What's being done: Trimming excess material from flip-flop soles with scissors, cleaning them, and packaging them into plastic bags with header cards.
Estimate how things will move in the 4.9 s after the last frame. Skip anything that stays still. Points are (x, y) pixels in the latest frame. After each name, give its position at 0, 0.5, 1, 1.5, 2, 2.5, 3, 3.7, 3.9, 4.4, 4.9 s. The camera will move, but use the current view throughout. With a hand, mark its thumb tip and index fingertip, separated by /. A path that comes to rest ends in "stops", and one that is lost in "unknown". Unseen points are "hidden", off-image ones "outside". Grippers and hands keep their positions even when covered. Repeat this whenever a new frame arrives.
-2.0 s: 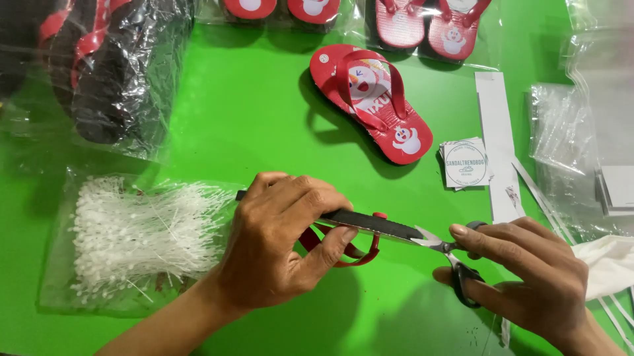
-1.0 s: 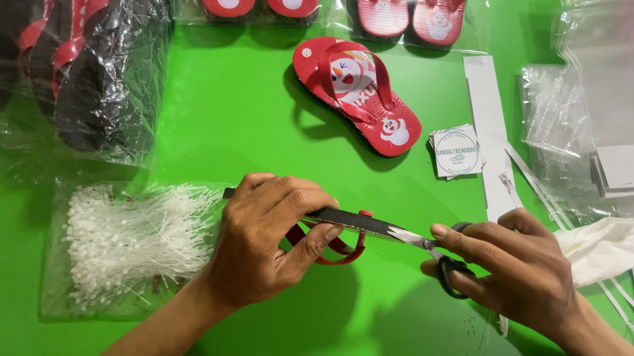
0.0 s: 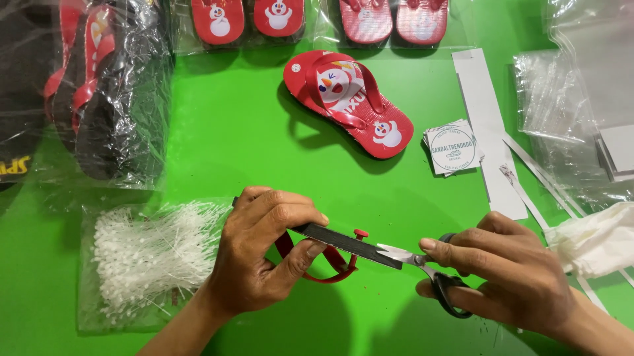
left hand: (319, 239)/(320, 224) (320, 240)/(321, 225) (323, 244)/(325, 228) (322, 243)/(326, 229) (327, 246)/(328, 233) (326, 246)/(327, 233) (328, 246)/(330, 232) (330, 249)/(329, 235) (330, 250)/(330, 235) (334, 251)/(332, 238) (337, 252)/(331, 238)
right hand: (421, 286)/(427, 244) (422, 279)/(428, 245) (423, 291)/(427, 248) (424, 287)/(429, 248) (427, 291)/(428, 252) (426, 288)/(430, 253) (421, 303)/(427, 253) (414, 289)/(418, 253) (413, 290)/(415, 253) (416, 293)/(415, 253) (412, 296)/(412, 255)

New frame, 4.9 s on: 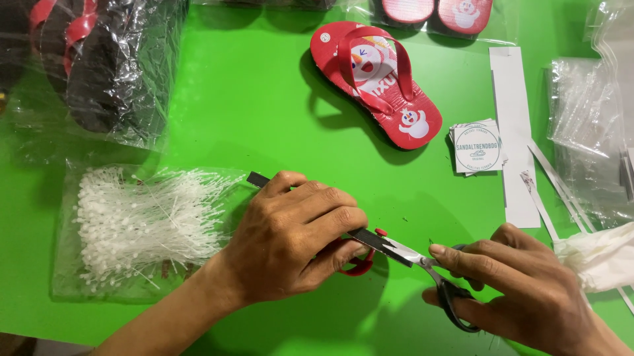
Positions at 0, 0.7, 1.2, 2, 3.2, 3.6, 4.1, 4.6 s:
red snowman flip-flop with black sole: (334, 224) (328, 224) (326, 224) (338, 218) (359, 205) (343, 199) (362, 180) (385, 167)
black-handled scissors: (433, 267) (434, 266) (432, 263) (440, 242) (482, 229) (469, 220) (447, 221) (467, 210)
left hand: (366, 241)/(359, 225) (364, 242)/(357, 226) (362, 242)/(357, 226) (346, 239)/(325, 166) (303, 210)/(301, 193) (372, 300)/(360, 310) (399, 282)/(398, 278) (329, 203)/(320, 172)
right hand: (425, 293)/(435, 251) (432, 292)/(437, 251) (427, 295)/(434, 250) (417, 248)/(439, 216) (456, 253)/(465, 201) (452, 257)/(447, 215) (415, 259)/(425, 214) (433, 244)/(440, 197)

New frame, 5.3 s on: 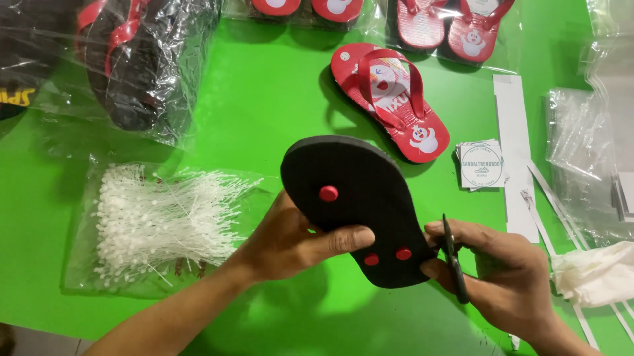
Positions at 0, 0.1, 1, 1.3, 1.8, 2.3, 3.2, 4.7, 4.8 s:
red snowman flip-flop with black sole: (360, 210) (359, 214) (337, 181) (336, 182) (339, 185) (342, 190) (343, 193) (357, 201) (357, 202)
left hand: (370, 236)/(373, 195) (370, 247)/(372, 230) (344, 203)/(345, 174) (344, 204)/(342, 165) (343, 204)/(339, 161) (347, 212)/(345, 164) (348, 215)/(342, 168) (364, 220)/(366, 191) (365, 221)/(367, 190)
right hand: (427, 273)/(437, 229) (430, 275)/(438, 229) (443, 275)/(452, 224) (447, 273)/(456, 225) (445, 283)/(455, 228) (443, 286)/(454, 232) (445, 291)/(453, 235) (436, 278)/(448, 228) (437, 280)/(448, 230)

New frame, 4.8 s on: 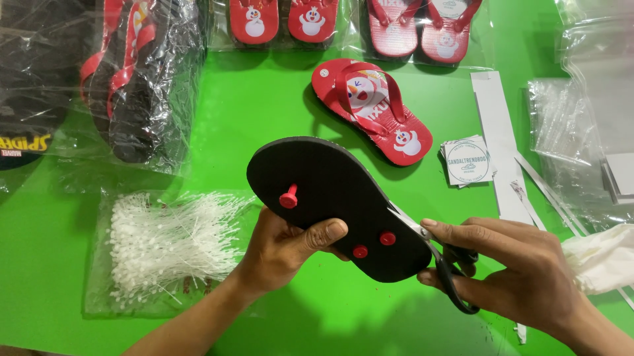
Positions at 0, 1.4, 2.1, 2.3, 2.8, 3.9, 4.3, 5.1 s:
red snowman flip-flop with black sole: (338, 209) (340, 211) (340, 212) (342, 213) (345, 215) (348, 218) stops
left hand: (344, 226)/(347, 196) (345, 230)/(350, 198) (344, 229)/(349, 202) (346, 231)/(350, 198) (350, 232)/(353, 200) (354, 234)/(355, 199) (354, 237)/(357, 201) (357, 238)/(361, 201)
right hand: (425, 278)/(428, 228) (428, 286)/(427, 232) (427, 291)/(427, 233) (427, 288)/(428, 233) stops

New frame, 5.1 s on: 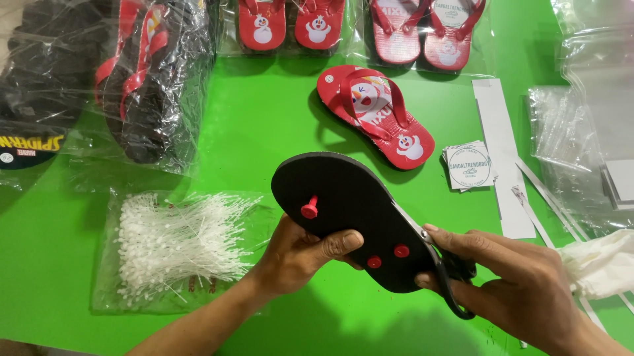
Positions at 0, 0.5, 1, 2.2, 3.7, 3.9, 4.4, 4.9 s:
red snowman flip-flop with black sole: (356, 222) (355, 222) (356, 224) (341, 230) (347, 253) (345, 253) (349, 255) (351, 260)
black-handled scissors: (436, 251) (434, 251) (435, 254) (466, 226) (449, 285) (447, 286) (445, 291) (441, 295)
left hand: (361, 238)/(365, 202) (359, 237)/(366, 206) (360, 241)/(367, 206) (348, 248)/(341, 205) (352, 269)/(369, 245) (345, 264)/(368, 245) (347, 266)/(371, 248) (351, 268)/(374, 252)
right hand: (425, 287)/(431, 232) (425, 286)/(429, 233) (423, 293)/(431, 237) (446, 259)/(444, 210) (450, 325)/(440, 256) (445, 326)/(438, 260) (443, 323)/(439, 270) (441, 334)/(434, 273)

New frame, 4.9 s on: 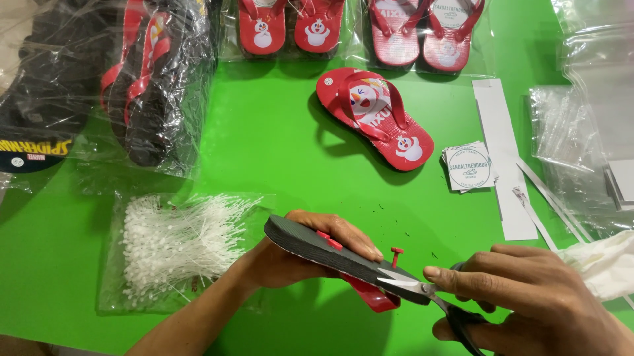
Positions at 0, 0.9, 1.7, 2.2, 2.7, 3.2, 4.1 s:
red snowman flip-flop with black sole: (347, 261) (351, 266) (355, 269) (348, 223) (309, 179) (323, 191) (346, 204)
black-handled scissors: (438, 297) (434, 299) (430, 297) (457, 265) (451, 251) (456, 253) (451, 247)
left hand: (346, 269)/(370, 254) (353, 277)/(373, 259) (359, 278)/(378, 261) (348, 242)/(354, 224) (293, 177)/(311, 175) (299, 183)/(324, 180) (368, 269)/(366, 247)
right hand: (438, 336)/(430, 274) (433, 334)/(425, 276) (432, 335)/(420, 277) (438, 306)/(445, 243) (441, 283)/(438, 236) (436, 287)/(436, 233) (413, 274)/(429, 246)

